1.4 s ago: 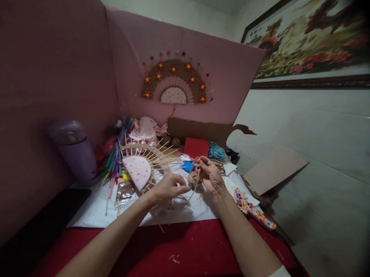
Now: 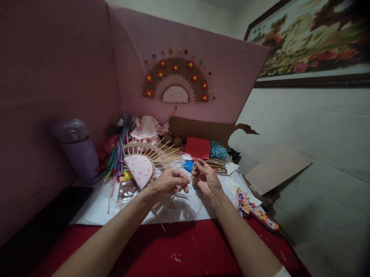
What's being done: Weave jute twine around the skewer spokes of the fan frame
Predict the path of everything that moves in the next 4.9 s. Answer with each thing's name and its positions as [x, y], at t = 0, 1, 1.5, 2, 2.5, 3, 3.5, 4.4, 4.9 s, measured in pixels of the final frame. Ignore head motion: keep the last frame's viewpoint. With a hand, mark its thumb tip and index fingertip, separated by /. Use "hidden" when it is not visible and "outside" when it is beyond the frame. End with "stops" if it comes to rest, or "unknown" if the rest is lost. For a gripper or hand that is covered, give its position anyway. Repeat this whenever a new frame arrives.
loose strand of jute twine: [190, 180] [184, 169] [184, 172] [183, 172] [179, 175] [177, 184] [198, 201] [190, 179] [191, 178]
left hand: [190, 182]/[189, 184] [186, 169]/[183, 176] [187, 175]/[186, 174] [186, 172]/[181, 177] [178, 170]/[177, 172] [176, 168]/[175, 171] [186, 226]/[190, 227] [190, 181]/[190, 183] [190, 181]/[191, 183]
right hand: [197, 164]/[200, 160] [188, 172]/[187, 170] [188, 174]/[182, 172] [186, 173]/[183, 172] [193, 173]/[193, 180] [183, 179]/[185, 200] [202, 162]/[203, 163] [191, 166]/[191, 171] [194, 163]/[193, 169]

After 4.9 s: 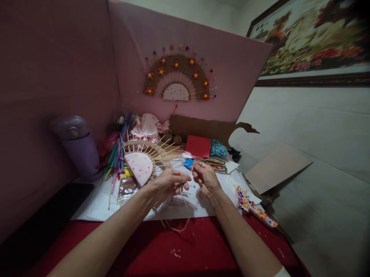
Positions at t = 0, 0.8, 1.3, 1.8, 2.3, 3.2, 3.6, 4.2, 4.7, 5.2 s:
loose strand of jute twine: [191, 175] [183, 169] [183, 171] [183, 171] [181, 174] [173, 190] [171, 182] [183, 166] [179, 168] [183, 169]
left hand: [190, 178]/[191, 180] [185, 167]/[183, 176] [183, 171]/[184, 177] [183, 167]/[182, 176] [185, 170]/[182, 174] [176, 161]/[174, 164] [179, 164]/[176, 165] [181, 165]/[179, 165] [171, 154]/[173, 163] [181, 173]/[183, 172]
right hand: [194, 161]/[193, 167] [186, 172]/[183, 171] [187, 171]/[184, 172] [185, 174]/[184, 176] [183, 175]/[184, 179] [181, 222]/[180, 223] [175, 208]/[173, 203] [187, 167]/[185, 171] [188, 169]/[187, 171] [186, 172]/[185, 173]

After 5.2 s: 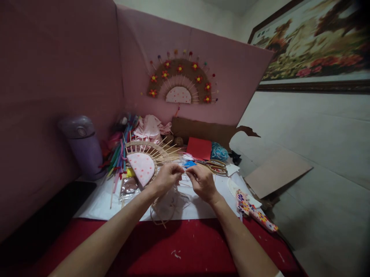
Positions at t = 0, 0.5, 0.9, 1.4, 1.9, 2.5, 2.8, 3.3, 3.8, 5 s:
ball of jute twine: hidden hidden hidden hidden [202, 177] [210, 166] [209, 167] [207, 162] [198, 161] [216, 160]
loose strand of jute twine: [185, 170] [186, 171] [187, 171] [186, 171] [185, 170] [186, 169] [185, 175] [193, 185] [194, 188] [195, 202]
left hand: [183, 174]/[185, 173] [190, 172]/[184, 176] [188, 173]/[188, 175] [188, 172]/[184, 172] [186, 167]/[182, 172] [184, 166]/[181, 171] [182, 172]/[183, 176] [192, 183]/[189, 187] [197, 187]/[196, 189] [196, 173]/[193, 186]
right hand: [188, 173]/[187, 174] [188, 173]/[186, 175] [190, 172]/[188, 174] [190, 172]/[188, 174] [202, 163]/[202, 165] [204, 161]/[207, 161] [213, 157]/[210, 162] [215, 154]/[210, 156] [205, 159]/[200, 155] [228, 154]/[221, 155]

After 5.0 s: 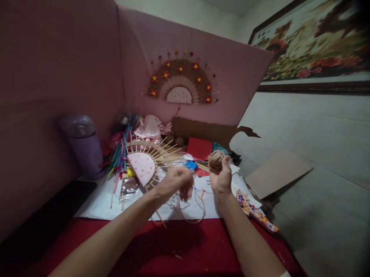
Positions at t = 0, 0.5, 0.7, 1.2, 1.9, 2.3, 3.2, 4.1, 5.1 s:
ball of jute twine: [217, 161] [198, 163] [199, 162] [197, 164] [209, 165] [219, 165] [210, 165] [201, 166] [202, 167]
loose strand of jute twine: [195, 202] [190, 193] [188, 189] [191, 189] [196, 205] [189, 200] [203, 200] [194, 190] [194, 185]
left hand: [196, 174]/[193, 187] [195, 180]/[192, 176] [194, 178]/[190, 178] [195, 183]/[191, 185] [203, 199]/[198, 203] [187, 178]/[184, 183] [206, 201]/[203, 204] [197, 182]/[193, 184] [200, 186]/[195, 188]
right hand: [228, 155]/[222, 155] [207, 158]/[200, 157] [206, 159]/[201, 157] [198, 164]/[199, 158] [212, 157]/[212, 159] [226, 157]/[222, 162] [216, 157]/[212, 161] [212, 158]/[201, 160] [213, 156]/[200, 160]

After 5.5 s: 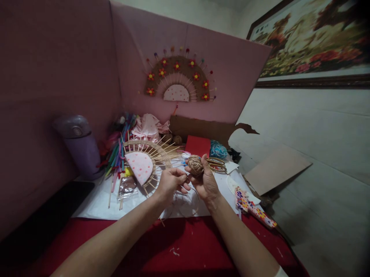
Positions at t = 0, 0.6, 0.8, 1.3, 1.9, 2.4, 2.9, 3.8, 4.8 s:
ball of jute twine: [195, 165] [194, 166] [193, 166] [196, 173] [205, 162] [198, 160] [208, 164] [214, 164] hidden
loose strand of jute twine: [187, 179] [185, 180] [185, 181] [169, 193] [188, 198] [188, 186] [188, 190] [193, 191] [193, 189]
left hand: [189, 175]/[186, 177] [189, 174]/[184, 176] [188, 175]/[184, 175] [162, 150]/[159, 154] [193, 201]/[199, 202] [190, 181]/[188, 187] [184, 184]/[183, 191] [194, 191]/[194, 197] [193, 188]/[193, 193]
right hand: [207, 155]/[191, 160] [204, 154]/[191, 160] [204, 154]/[190, 160] [205, 158]/[192, 162] [216, 153]/[204, 154] [203, 158]/[203, 153] [213, 154]/[210, 158] [223, 157]/[216, 158] [208, 155]/[200, 158]

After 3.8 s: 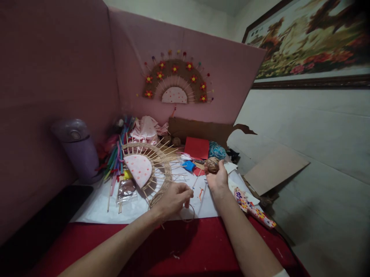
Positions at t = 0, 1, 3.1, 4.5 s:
skewer fan frame with pink dotted semicircle: [145, 169] [145, 169] [145, 169] [157, 155]
loose strand of jute twine: [192, 193] [192, 191] [186, 185] [179, 196]
left hand: [193, 193]/[193, 199] [192, 190]/[193, 195] outside [158, 163]/[157, 161]
right hand: [222, 158]/[215, 159] [206, 156]/[199, 159] [189, 166]/[184, 171] [184, 173]/[183, 175]

